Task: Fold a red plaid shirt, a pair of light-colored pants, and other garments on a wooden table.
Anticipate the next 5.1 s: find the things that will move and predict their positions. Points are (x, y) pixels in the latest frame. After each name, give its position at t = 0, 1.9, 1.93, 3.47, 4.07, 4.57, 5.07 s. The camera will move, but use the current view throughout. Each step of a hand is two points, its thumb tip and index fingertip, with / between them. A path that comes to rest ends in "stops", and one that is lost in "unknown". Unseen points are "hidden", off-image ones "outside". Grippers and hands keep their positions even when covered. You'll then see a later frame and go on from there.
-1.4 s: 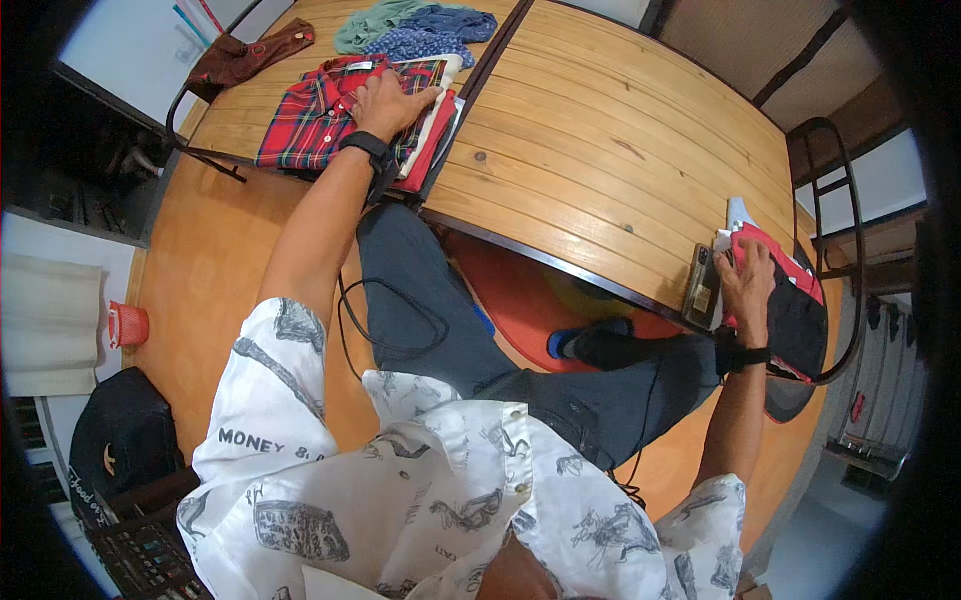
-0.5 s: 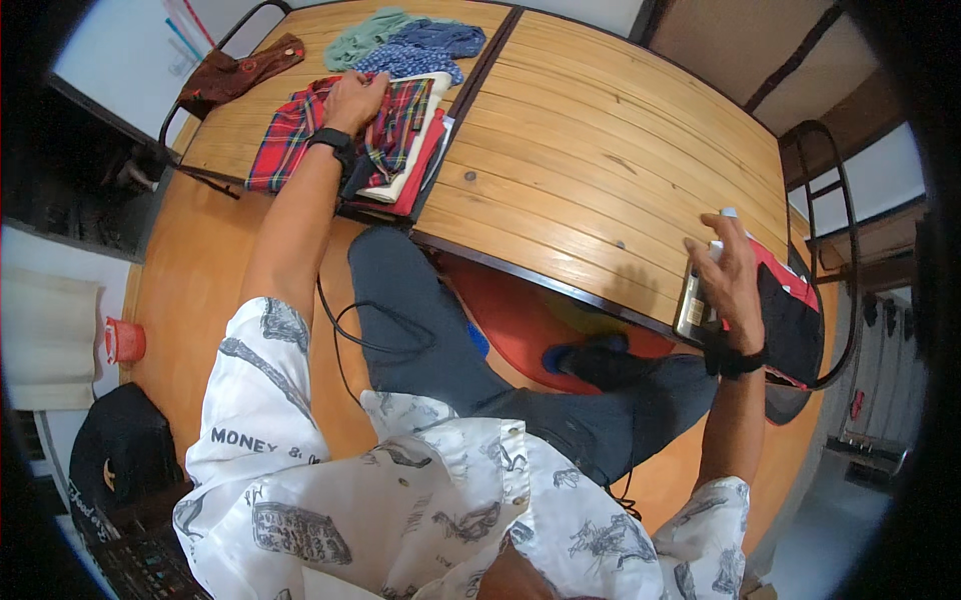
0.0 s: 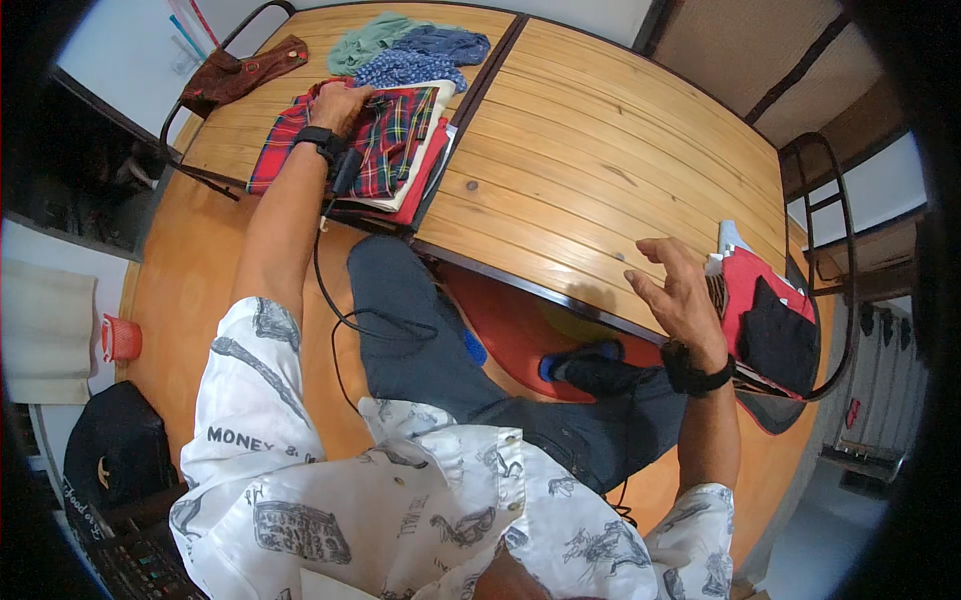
red plaid shirt: (345, 138) (590, 221) (590, 227) (742, 418) (651, 205) (608, 191) (589, 202)
left hand: (374, 89)/(351, 96) (553, 194)/(556, 183) (544, 206)/(548, 196) unknown
right hand: (635, 273)/(646, 248) (661, 210)/(656, 202) (663, 207)/(658, 202) unknown

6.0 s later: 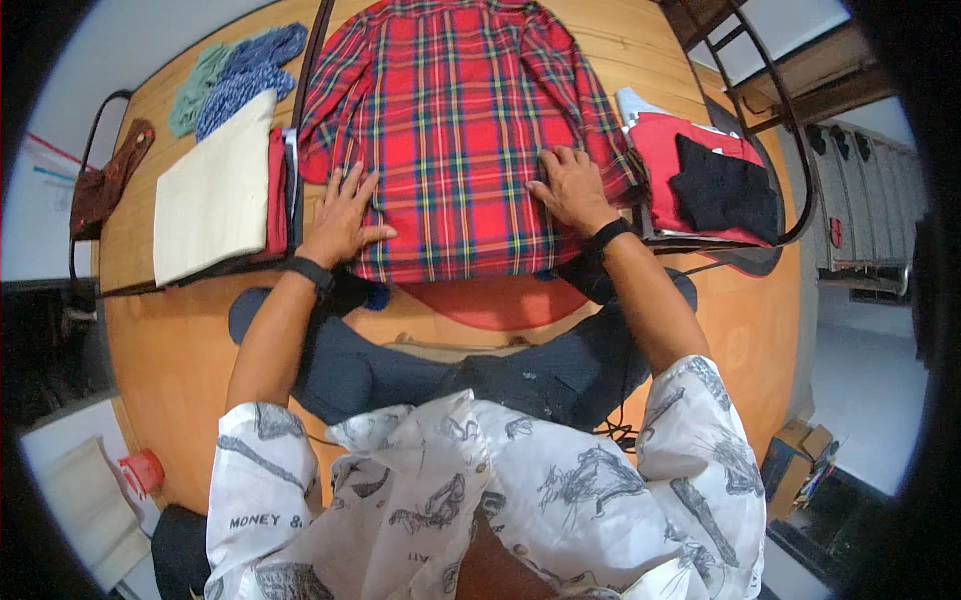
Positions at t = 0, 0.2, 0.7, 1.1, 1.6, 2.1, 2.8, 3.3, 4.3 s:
left hand: (389, 231)/(371, 170) (373, 232)/(360, 164) (406, 236)/(398, 180) (556, 272)/(551, 234) (583, 188)/(565, 177) (577, 211)/(581, 166) (595, 172)/(594, 162) (596, 212)/(590, 187) (581, 210)/(559, 202)
right hand: (534, 182)/(547, 152) (533, 184)/(547, 152) (599, 157)/(607, 145) (593, 167)/(612, 154) (605, 136)/(607, 137) (602, 195)/(617, 175) (611, 174)/(619, 168) (744, 87)/(733, 87) (730, 20)/(727, 28)

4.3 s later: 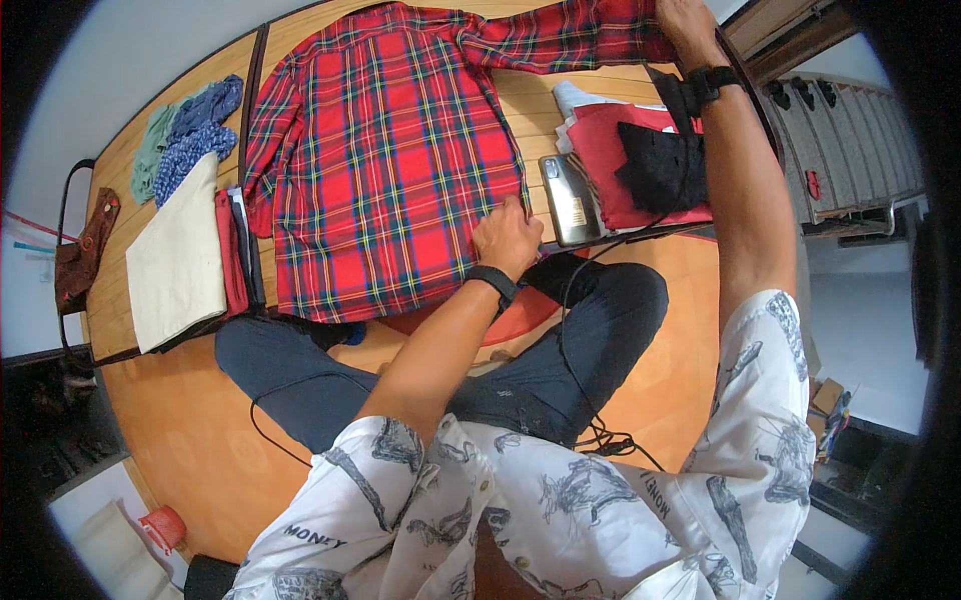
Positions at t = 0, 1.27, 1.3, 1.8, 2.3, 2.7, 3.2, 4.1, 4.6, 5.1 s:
red plaid shirt: (393, 153) (352, 160) (352, 160) (365, 167) (378, 170) (379, 155) (376, 165) (379, 157) (378, 149) (388, 149)
left hand: (538, 219)/(515, 214) (496, 240)/(492, 243) (495, 240)/(492, 242) (471, 244)/(456, 229) (450, 217)/(456, 231) (455, 212)/(444, 229) (425, 185)/(423, 191) (435, 231)/(420, 208) (506, 286)/(512, 232) (506, 287)/(522, 248)
right hand: outside outside outside (511, 25)/(484, 24) (497, 209)/(484, 208) (497, 190)/(489, 204) (496, 184)/(497, 197) (496, 242)/(514, 226) (499, 89)/(517, 96) (458, 27)/(477, 42)

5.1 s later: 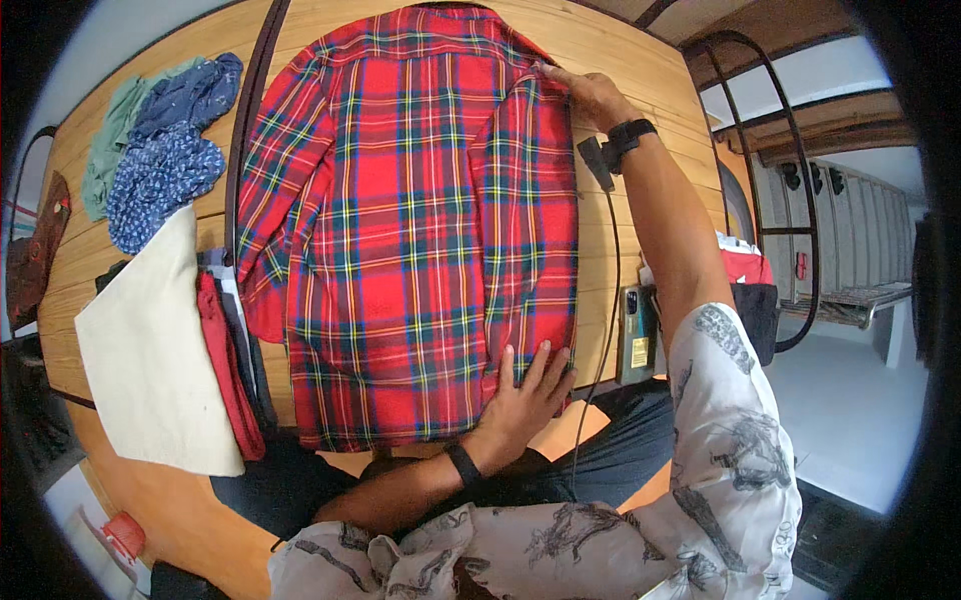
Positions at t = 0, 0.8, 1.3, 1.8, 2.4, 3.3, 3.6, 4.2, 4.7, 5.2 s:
red plaid shirt: (428, 217) (424, 207) (421, 202) (429, 203) (412, 217) (440, 215) (458, 221) (451, 237) (443, 274) (440, 254)
left hand: (545, 407)/(571, 372) (559, 414)/(574, 378) (563, 416)/(574, 379) (565, 419)/(576, 381) (555, 409)/(577, 372) (575, 402)/(592, 360) (590, 403)/(605, 359) (314, 260)/(292, 256) (279, 216)/(264, 195) (275, 225)/(276, 207)
right hand: (547, 68)/(558, 91) (530, 36)/(519, 42) (512, 44)/(523, 53) (512, 35)/(542, 32) (491, 50)/(507, 55) (534, 85)/(536, 59) (559, 95)/(561, 68) (425, 313)/(422, 276) (330, 238)/(335, 234) (343, 172)/(319, 191)

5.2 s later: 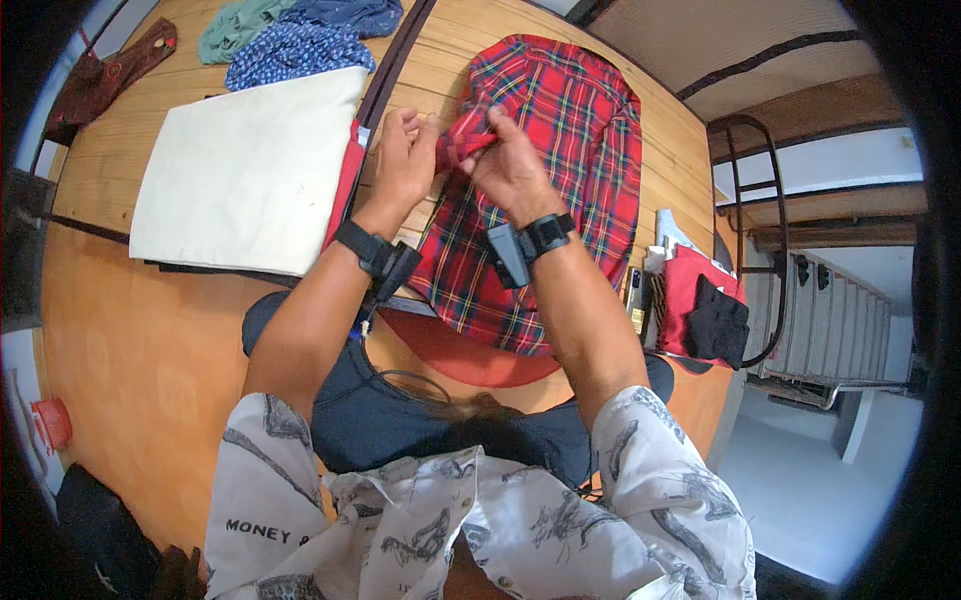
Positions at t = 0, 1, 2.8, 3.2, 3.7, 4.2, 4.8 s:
red plaid shirt: (538, 183) (545, 190) (576, 201) (577, 200) (570, 199) stops
left hand: (430, 119)/(426, 113) (451, 131)/(453, 112) (516, 268)/(508, 254) (513, 268)/(502, 244) (509, 252)/(498, 229) (501, 208)/(500, 221) (504, 205)/(496, 216)
right hand: (495, 108)/(474, 112) (437, 181)/(465, 130) (737, 72)/(726, 79) (697, 64)/(698, 63) (648, 121)/(647, 102) (519, 229)/(518, 217) (545, 207)/(546, 193)

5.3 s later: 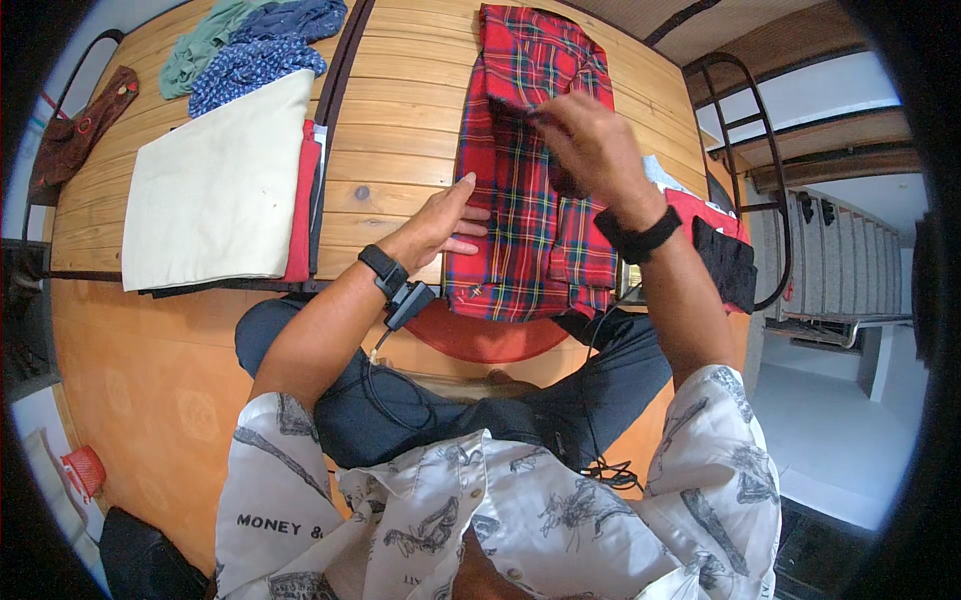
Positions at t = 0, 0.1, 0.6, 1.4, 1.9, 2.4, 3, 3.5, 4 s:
red plaid shirt: (536, 157) (536, 158) (537, 156) (541, 153) (542, 149) (535, 142) (525, 142) (534, 164) (547, 177)
left hand: (474, 173)/(472, 188) (472, 174)/(472, 188) (473, 180)/(480, 195) (472, 204)/(463, 196) (476, 243)/(482, 198) (486, 274)/(504, 238) (490, 289)/(504, 242) (486, 289)/(500, 232) (474, 248)/(489, 223)
right hand: (548, 129)/(547, 112) (518, 162)/(517, 147) (493, 218)/(486, 195) (483, 240)/(484, 199) (517, 122)/(518, 106) (477, 51)/(475, 41) (475, 31)/(485, 13) (498, 36)/(496, 20) (581, 248)/(588, 224)

